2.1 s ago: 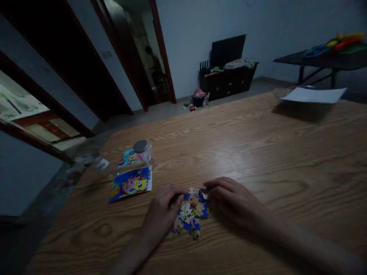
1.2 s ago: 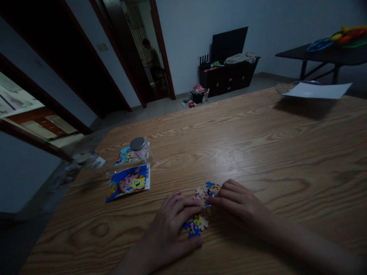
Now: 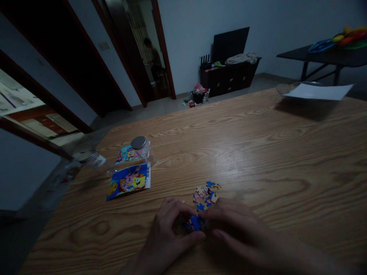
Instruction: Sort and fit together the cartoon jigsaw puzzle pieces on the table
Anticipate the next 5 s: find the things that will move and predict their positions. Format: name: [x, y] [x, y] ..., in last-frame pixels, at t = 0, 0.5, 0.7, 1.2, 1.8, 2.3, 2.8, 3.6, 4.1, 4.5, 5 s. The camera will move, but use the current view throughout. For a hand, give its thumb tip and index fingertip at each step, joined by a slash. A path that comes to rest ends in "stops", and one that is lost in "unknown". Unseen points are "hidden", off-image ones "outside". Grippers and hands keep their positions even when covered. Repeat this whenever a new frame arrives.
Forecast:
blue puzzle piece: [195, 223] [192, 222] [191, 222] [190, 222] [191, 218] [194, 210] [191, 210] [192, 208] [192, 209] [193, 206] [190, 207]
pile of cartoon puzzle pieces: [203, 205] [198, 208] [198, 208] [198, 208] [198, 208] [198, 208] [198, 208] [198, 208] [198, 208] [194, 215] [195, 215]
left hand: [205, 235]/[195, 219] [204, 235]/[186, 221] [204, 237]/[185, 222] [205, 235]/[184, 221] [203, 233]/[185, 218] [189, 215]/[189, 209] [185, 205]/[185, 211] [186, 207]/[185, 210] [189, 212]/[187, 212] [186, 207]/[188, 209] [186, 208]/[186, 212]
right hand: [218, 234]/[204, 225] [222, 245]/[198, 234] [222, 248]/[197, 232] [222, 246]/[195, 228] [222, 240]/[196, 223] [225, 235]/[201, 215] [223, 236]/[197, 221] [225, 235]/[197, 219] [224, 235]/[198, 220] [218, 232]/[198, 216] [219, 234]/[204, 233]

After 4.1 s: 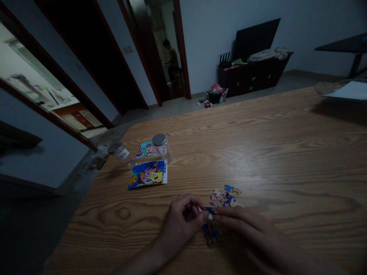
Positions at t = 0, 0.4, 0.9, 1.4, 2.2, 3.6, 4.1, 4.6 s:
blue puzzle piece: [210, 210] [210, 207] [208, 207] [206, 205] [199, 173] [206, 183] stops
left hand: [206, 212]/[204, 212] [204, 207]/[205, 209] [203, 207]/[203, 212] [203, 204]/[200, 210] [193, 175]/[194, 177] [203, 186]/[204, 180] stops
right hand: [245, 243]/[217, 222] [239, 238]/[217, 218] [239, 240]/[223, 236] [241, 243]/[226, 247] [246, 197]/[234, 189] [239, 191]/[240, 191] [238, 193]/[237, 190] [242, 189]/[239, 186]

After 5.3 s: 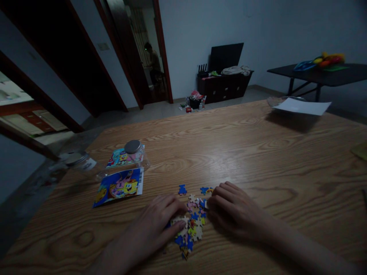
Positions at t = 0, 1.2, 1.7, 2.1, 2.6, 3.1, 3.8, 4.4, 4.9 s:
blue puzzle piece: hidden [196, 224] [178, 198] [166, 186] [168, 187] [169, 190] stops
pile of cartoon puzzle pieces: [190, 222] [191, 234] [181, 235] stops
left hand: [184, 222]/[187, 215] [196, 229]/[197, 219] [180, 203]/[178, 195] [168, 188]/[166, 184] [167, 190]/[167, 186] [170, 193]/[169, 189] [171, 194]/[171, 188] [171, 194]/[173, 191] [173, 195]/[171, 191]
right hand: [212, 209]/[212, 210] [210, 223]/[201, 219] unknown

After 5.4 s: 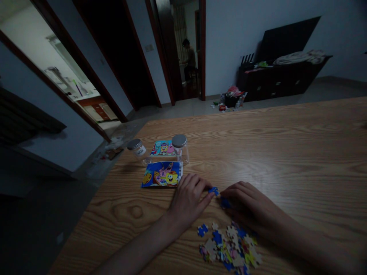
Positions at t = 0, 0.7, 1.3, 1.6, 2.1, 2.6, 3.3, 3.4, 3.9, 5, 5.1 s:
left hand: [213, 194]/[211, 190] [211, 193]/[214, 190] [210, 192]/[213, 189] [210, 192]/[213, 190] [221, 208]/[223, 199] [220, 206]/[221, 202] [220, 206]/[222, 199] [220, 207]/[222, 199] [220, 203]/[223, 197] stops
right hand: [229, 208]/[222, 199] [229, 213]/[224, 200] [233, 211]/[223, 197] [235, 208]/[223, 199] [235, 206]/[224, 201] [231, 210]/[226, 202] [230, 208]/[228, 204] [230, 208]/[228, 205] [230, 208]/[230, 204] [236, 207]/[227, 197] [235, 206]/[227, 197]

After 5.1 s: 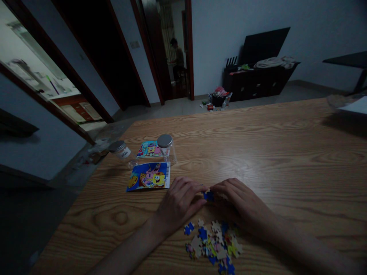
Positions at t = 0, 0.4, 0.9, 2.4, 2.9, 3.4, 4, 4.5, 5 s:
blue puzzle piece: [209, 196] [209, 196] [209, 198] [202, 209] [208, 225] [214, 211] [213, 198] [220, 192] [218, 194]
left hand: [206, 201]/[207, 191] [207, 200]/[207, 191] [209, 203]/[207, 193] [204, 202]/[208, 205] [210, 214]/[214, 221] [211, 216]/[216, 202] [196, 191]/[202, 186] [198, 192]/[203, 186] [196, 190]/[198, 184]
right hand: [218, 201]/[211, 194] [217, 203]/[208, 194] [220, 203]/[210, 198] [220, 225]/[209, 219] [219, 224]/[211, 221] [222, 214]/[223, 216] [221, 201]/[218, 199] [225, 199]/[223, 194] [224, 202]/[221, 195]

